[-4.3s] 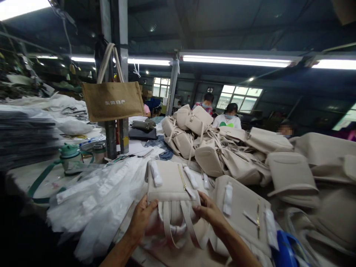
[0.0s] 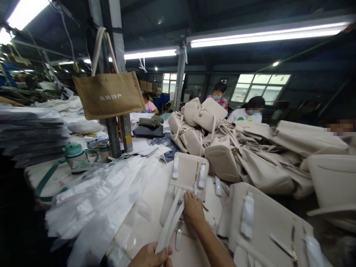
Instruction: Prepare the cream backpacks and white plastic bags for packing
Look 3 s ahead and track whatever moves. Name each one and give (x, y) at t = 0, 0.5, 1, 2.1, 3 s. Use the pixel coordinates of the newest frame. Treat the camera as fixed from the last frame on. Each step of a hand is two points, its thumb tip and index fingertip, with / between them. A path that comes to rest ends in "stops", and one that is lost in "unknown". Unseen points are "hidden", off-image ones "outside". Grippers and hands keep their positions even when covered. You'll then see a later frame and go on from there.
right hand: (189, 204)/(184, 194) (184, 201)/(184, 194) (186, 235)/(186, 222) (193, 264)/(192, 250) outside

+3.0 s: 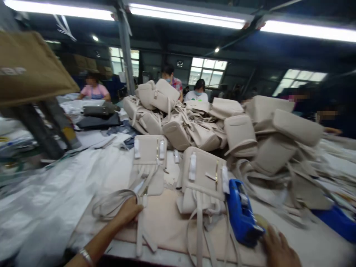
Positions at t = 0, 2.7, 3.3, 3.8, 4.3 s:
right hand: (277, 254)/(260, 232) (176, 165)/(174, 165) (177, 155)/(174, 147) (126, 187)/(131, 188) (109, 211)/(115, 213)

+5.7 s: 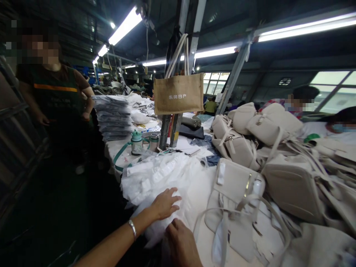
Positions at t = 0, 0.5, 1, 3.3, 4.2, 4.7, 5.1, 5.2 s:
white translucent plastic sleeve: (160, 232) (174, 252) outside (182, 232) (199, 235) (187, 266) outside outside
left hand: (177, 208)/(182, 200) (179, 204)/(181, 197) (202, 259)/(209, 256) (175, 238)/(181, 242) (194, 235)/(192, 238) outside outside outside

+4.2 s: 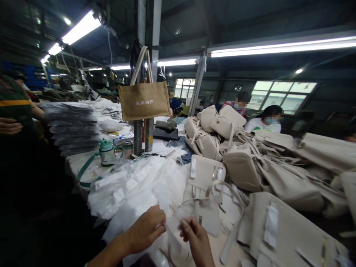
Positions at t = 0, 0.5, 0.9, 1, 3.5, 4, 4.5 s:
white translucent plastic sleeve: (170, 226) (158, 257) (176, 263) outside (180, 245) (176, 233) (166, 232)
left hand: (165, 228)/(164, 231) outside (168, 263)/outside (171, 253)/(173, 257) (181, 247)/(175, 246) (170, 238)/(167, 243) (159, 226)/(160, 229)

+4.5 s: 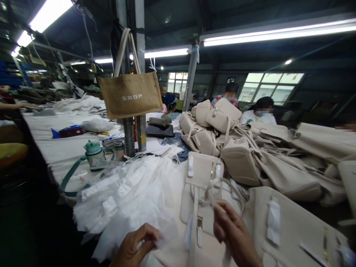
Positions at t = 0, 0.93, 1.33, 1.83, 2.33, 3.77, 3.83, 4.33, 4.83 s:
cream backpack with gold zipper: (202, 189) (205, 191) (210, 190) (211, 190) (210, 191) (204, 193) stops
white translucent plastic sleeve: (164, 246) (174, 254) outside outside outside outside outside outside outside
left hand: (156, 240)/(156, 243) (163, 246)/(164, 254) (171, 253)/(172, 262) unknown
right hand: (219, 209)/(215, 210) (190, 255)/(184, 238) (181, 258)/(182, 258) (168, 251)/(174, 261) (186, 265)/outside outside/(189, 263) outside/(188, 261) outside/(184, 265) outside

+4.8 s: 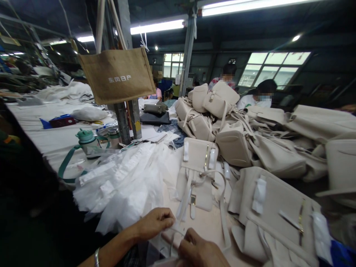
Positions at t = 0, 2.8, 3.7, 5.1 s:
cream backpack with gold zipper: (197, 172) hidden (193, 191) hidden
white translucent plastic sleeve: (170, 241) outside outside outside
left hand: (175, 222)/(173, 226) outside outside outside

